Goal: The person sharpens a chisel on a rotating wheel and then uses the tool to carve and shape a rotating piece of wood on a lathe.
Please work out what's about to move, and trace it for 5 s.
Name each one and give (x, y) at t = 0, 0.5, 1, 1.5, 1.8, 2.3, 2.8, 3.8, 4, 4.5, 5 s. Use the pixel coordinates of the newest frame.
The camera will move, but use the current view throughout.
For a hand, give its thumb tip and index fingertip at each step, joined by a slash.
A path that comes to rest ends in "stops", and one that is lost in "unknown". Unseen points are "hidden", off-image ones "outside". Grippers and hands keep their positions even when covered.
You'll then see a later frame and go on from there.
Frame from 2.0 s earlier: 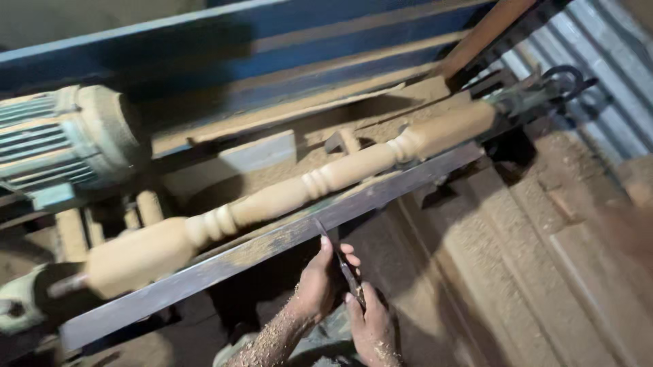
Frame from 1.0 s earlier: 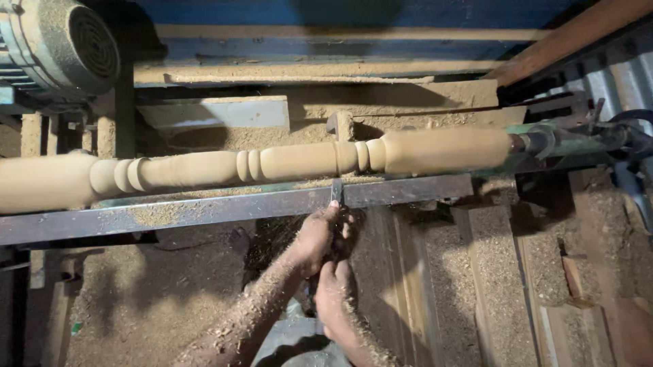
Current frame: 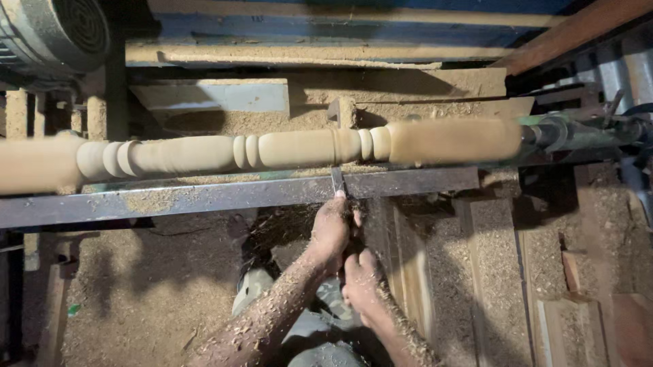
long dark steel turning chisel: (353, 243) (344, 248) (376, 241) (369, 243) (361, 243) (335, 247) (342, 247) (376, 238) (372, 236) (343, 250) (346, 246)
left hand: (339, 197)/(352, 216) (342, 198)/(358, 214) (350, 193)/(367, 206) (344, 195)/(366, 214) (340, 195)/(361, 213) (342, 199)/(358, 214) (347, 198)/(361, 214) (349, 190)/(374, 208) (342, 189)/(359, 201) (345, 198)/(357, 209) (345, 192)/(360, 209)
right hand: (351, 258)/(351, 259) (342, 257)/(339, 263) (377, 240)/(370, 246) (366, 241)/(359, 240) (359, 254)/(358, 259) (335, 253)/(337, 250) (341, 259)/(337, 263) (375, 234)/(366, 241) (371, 235)/(363, 229) (343, 256)/(339, 251) (349, 257)/(343, 253)

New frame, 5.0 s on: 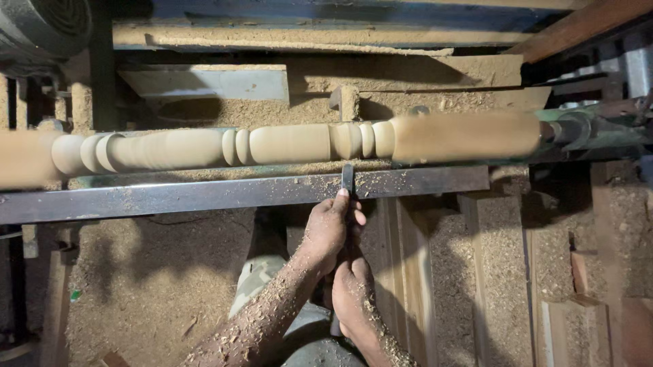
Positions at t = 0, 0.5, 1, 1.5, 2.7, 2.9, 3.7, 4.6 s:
long dark steel turning chisel: (343, 248) (342, 248) (344, 249) (355, 247) (344, 248) (345, 249) (356, 247) (368, 241)
right hand: (346, 258)/(340, 253) (343, 259)/(340, 260) (344, 259)/(338, 256) (359, 263)/(353, 255) (344, 258)/(338, 256) (344, 256)/(337, 248) (359, 257)/(356, 256) (369, 237)/(357, 240)

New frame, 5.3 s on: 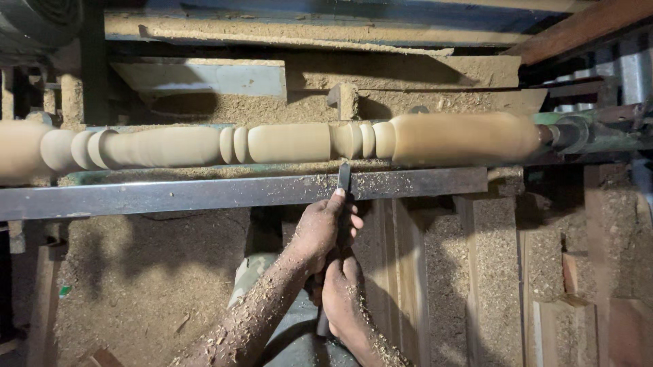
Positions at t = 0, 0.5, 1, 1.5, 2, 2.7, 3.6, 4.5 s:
long dark steel turning chisel: (334, 249) (337, 249) (344, 248) (356, 246) (364, 245) (336, 248) (344, 247) (351, 243)
left hand: (338, 191)/(353, 212) (340, 189)/(356, 210) (339, 188)/(355, 213) (338, 188)/(361, 212) (337, 189)/(367, 209) (341, 194)/(355, 214) (339, 190)/(356, 210) (325, 191)/(347, 201)
right hand: (333, 252)/(323, 251) (341, 257)/(335, 252) (347, 259)/(340, 254) (356, 248)/(346, 249) (363, 242)/(352, 239) (336, 259)/(329, 252) (344, 257)/(336, 247) (350, 242)/(337, 243)

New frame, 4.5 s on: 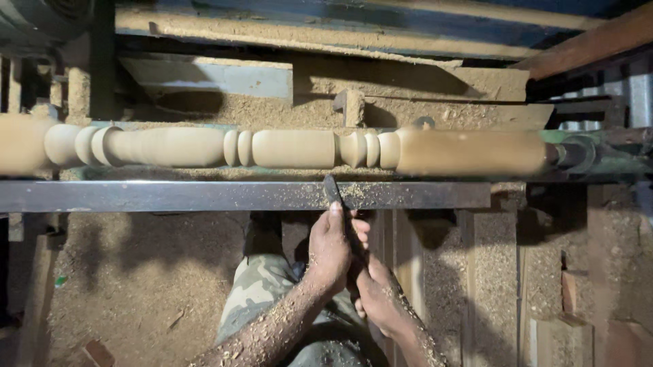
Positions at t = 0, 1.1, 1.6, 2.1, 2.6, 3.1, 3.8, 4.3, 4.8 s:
long dark steel turning chisel: (357, 256) (340, 260) (335, 263) (342, 263) (334, 267) (342, 262) (338, 262) (333, 264) (352, 262)
left hand: (334, 203)/(355, 214) (330, 202)/(349, 219) (330, 202)/(349, 222) (323, 205)/(346, 218) (329, 205)/(349, 222) (325, 200)/(351, 221) (330, 198)/(353, 225) (339, 199)/(353, 228) (343, 199)/(366, 225)
right hand: (356, 255)/(343, 254) (341, 267)/(337, 264) (336, 269)/(331, 265) (345, 266)/(333, 272) (335, 269)/(329, 263) (344, 261)/(335, 262) (341, 264)/(334, 260) (332, 271)/(326, 269) (356, 262)/(346, 256)

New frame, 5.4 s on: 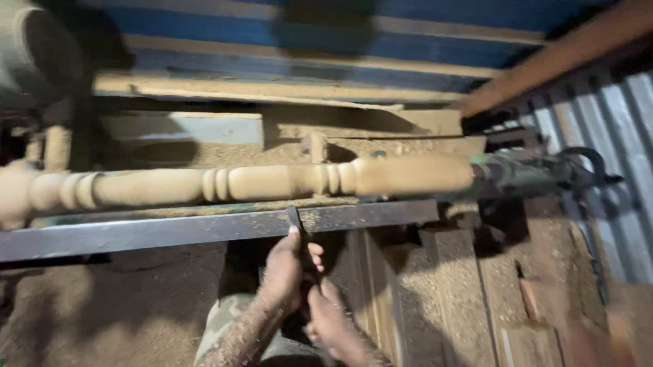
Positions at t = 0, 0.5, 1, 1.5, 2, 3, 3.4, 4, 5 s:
long dark steel turning chisel: (311, 281) (290, 281) (296, 280) (297, 279) (310, 277) (308, 275) (294, 279) stops
left hand: (293, 228)/(312, 238) (271, 222)/(291, 237) (279, 220)/(301, 244) (278, 218)/(297, 231) (285, 218)/(311, 239) (285, 220)/(308, 233) (290, 222)/(305, 236) (266, 229)/(287, 234) (266, 218)/(293, 237)
right hand: (315, 286)/(306, 284) (291, 281)/(284, 290) (298, 276)/(295, 287) (302, 277)/(298, 283) (308, 274)/(301, 274) (309, 271)/(302, 284) (296, 281)/(290, 278) (293, 262)/(281, 275) (289, 263)/(287, 283)

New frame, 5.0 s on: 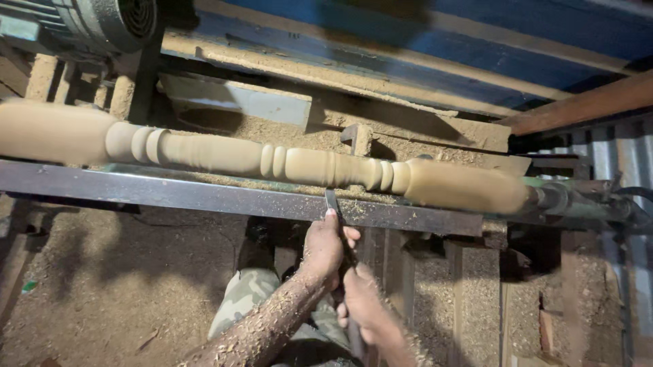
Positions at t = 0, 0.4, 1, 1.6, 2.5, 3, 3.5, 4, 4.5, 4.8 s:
long dark steel turning chisel: (346, 271) (345, 271) (341, 271) (324, 272) (331, 271) (363, 270) (321, 270) (316, 273) (352, 260) (333, 265)
left hand: (329, 210)/(353, 235) (328, 210)/(354, 235) (333, 209)/(355, 236) (335, 214)/(345, 231) (347, 216)/(355, 232) (342, 218)/(360, 232) (312, 213)/(329, 230) (320, 213)/(333, 231) (325, 210)/(341, 228) (317, 209)/(339, 230)
right hand: (344, 260)/(336, 278) (344, 257)/(330, 270) (343, 266)/(333, 274) (328, 274)/(319, 272) (335, 269)/(328, 271) (366, 260)/(346, 274) (328, 264)/(317, 269) (320, 266)/(309, 269) (351, 250)/(341, 262) (336, 258)/(326, 270)

